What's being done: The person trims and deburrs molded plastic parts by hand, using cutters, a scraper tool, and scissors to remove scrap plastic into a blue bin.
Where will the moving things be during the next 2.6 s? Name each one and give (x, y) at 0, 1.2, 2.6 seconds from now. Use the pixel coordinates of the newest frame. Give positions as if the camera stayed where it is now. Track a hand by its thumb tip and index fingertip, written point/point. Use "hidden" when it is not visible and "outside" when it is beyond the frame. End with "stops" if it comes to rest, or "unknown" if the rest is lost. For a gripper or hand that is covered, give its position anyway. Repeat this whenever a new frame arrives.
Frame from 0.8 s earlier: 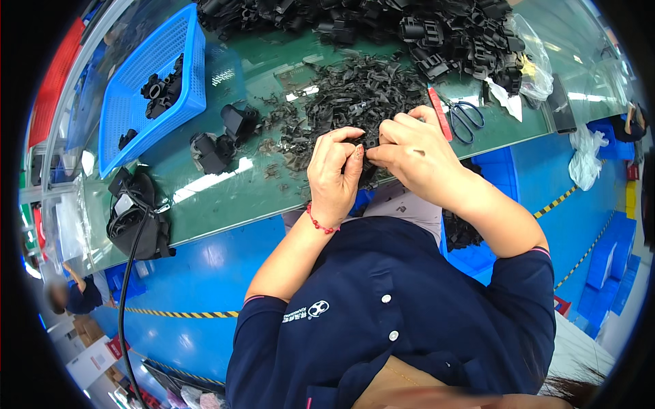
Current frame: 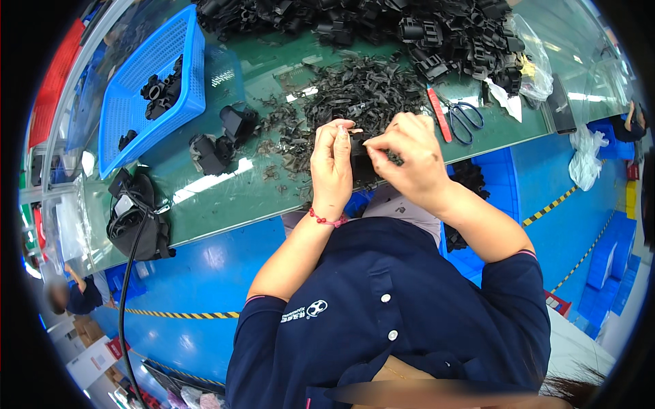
black molded plastic part: (362, 164) (361, 149) (347, 154)
left hand: (344, 131)/(351, 134) (381, 176)/(352, 129) (355, 164)/(341, 135)
right hand: (375, 151)/(376, 148) (382, 157)/(384, 148) (379, 118)/(374, 113)

